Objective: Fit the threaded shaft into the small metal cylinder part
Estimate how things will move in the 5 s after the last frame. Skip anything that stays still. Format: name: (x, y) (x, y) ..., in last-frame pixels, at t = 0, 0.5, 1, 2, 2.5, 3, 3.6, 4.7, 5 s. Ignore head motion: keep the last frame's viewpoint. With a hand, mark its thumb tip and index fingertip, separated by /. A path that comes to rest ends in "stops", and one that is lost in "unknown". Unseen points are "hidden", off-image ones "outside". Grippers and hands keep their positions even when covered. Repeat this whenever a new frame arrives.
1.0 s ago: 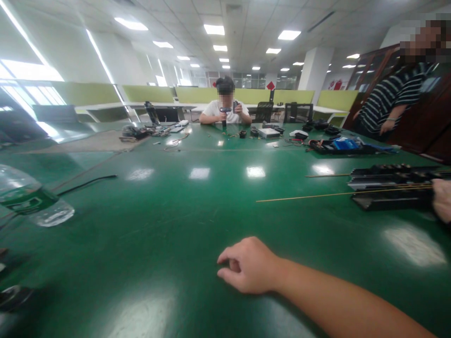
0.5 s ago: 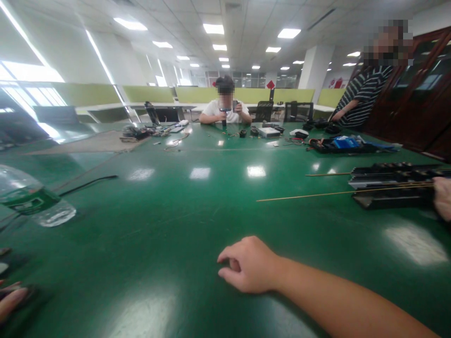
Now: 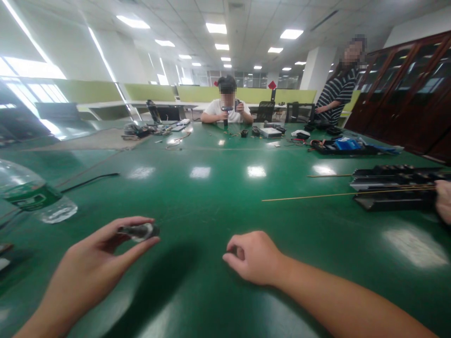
small metal cylinder with threaded shaft: (181, 242) (220, 230) (223, 237) (222, 240) stops
right hand: (226, 258)/(228, 255) (233, 245)/(233, 232) (234, 247)/(231, 229) (231, 246)/(229, 243) (229, 245)/(227, 244) stops

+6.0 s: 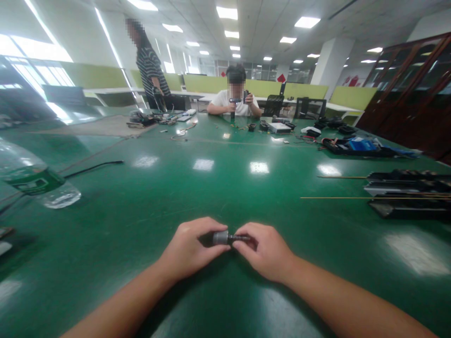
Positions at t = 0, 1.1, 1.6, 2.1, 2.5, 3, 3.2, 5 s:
small metal cylinder with threaded shaft: (225, 238) (223, 234) (222, 234) (220, 232) (219, 231) (219, 231) (218, 230) (5, 284)
left hand: (227, 246)/(227, 232) (223, 241)/(224, 229) (222, 240)/(223, 227) (220, 238)/(221, 227) (220, 238)/(221, 226) (219, 237)/(220, 226) (218, 235)/(218, 224) unknown
right hand: (236, 244)/(236, 243) (238, 241)/(239, 241) (239, 240)/(240, 240) (239, 240)/(240, 240) (240, 239)/(241, 239) (240, 239)/(241, 238) (240, 238)/(241, 238) (229, 276)/(238, 277)

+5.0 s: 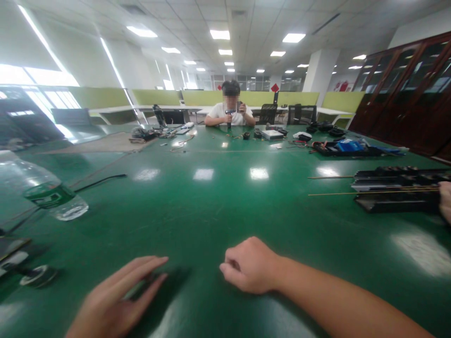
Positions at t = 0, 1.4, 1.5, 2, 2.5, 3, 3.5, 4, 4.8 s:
small metal cylinder with threaded shaft: (37, 276) (37, 276) (37, 276) (114, 254) (164, 240) (199, 229) (212, 234) (213, 228) (213, 229)
right hand: (222, 271)/(231, 274) (215, 291)/(225, 275) (216, 291)/(224, 275) (216, 290)/(224, 275) (217, 283)/(226, 272) (230, 228)/(241, 237) (230, 215)/(233, 229) (229, 223)/(230, 223) (224, 240)/(222, 226)

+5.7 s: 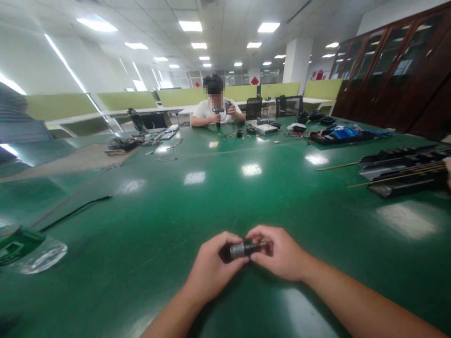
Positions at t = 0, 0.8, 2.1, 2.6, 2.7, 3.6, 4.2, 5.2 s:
left hand: (245, 258)/(242, 249) (247, 262)/(246, 249) (246, 261)/(244, 249) (244, 263)/(243, 249) (243, 263)/(242, 250) (238, 261)/(238, 247) (238, 260)/(238, 247) (236, 258)/(235, 244)
right hand: (254, 259)/(246, 244) (254, 259)/(250, 256) (254, 260)/(254, 256) (254, 261)/(255, 257) (254, 261)/(255, 256) (254, 260)/(256, 256) stops

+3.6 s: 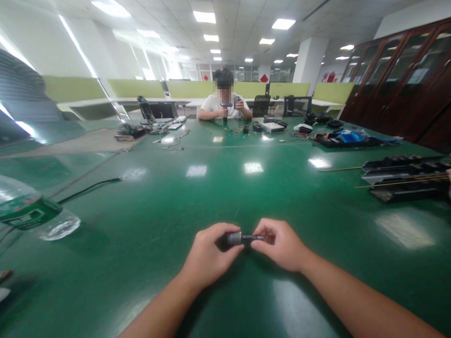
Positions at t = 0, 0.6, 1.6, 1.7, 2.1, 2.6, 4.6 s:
left hand: (239, 245)/(239, 232) (239, 244)/(239, 232) (237, 242)/(236, 230) (237, 242)/(236, 230) (237, 242)/(236, 230) (236, 240)/(234, 228) (252, 286)/(254, 265)
right hand: (254, 245)/(256, 242) (254, 244)/(256, 241) (256, 242)/(258, 240) (256, 242)/(258, 240) (256, 243)/(258, 239) (257, 240)/(261, 238) (264, 250)/(273, 273)

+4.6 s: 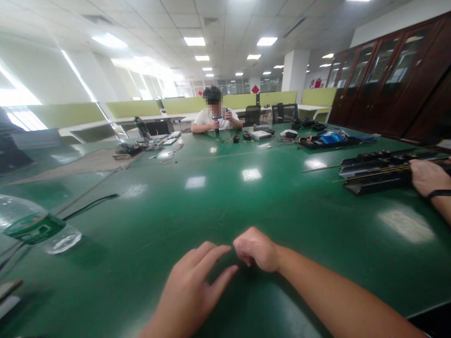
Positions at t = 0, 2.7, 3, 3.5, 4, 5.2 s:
small metal cylinder with threaded shaft: hidden hidden (224, 236) (225, 243) stops
right hand: (235, 242)/(247, 264) (244, 269)/(238, 264) (242, 262)/(234, 257) (239, 254)/(234, 249) (237, 251)/(231, 242) (235, 252)/(231, 245)

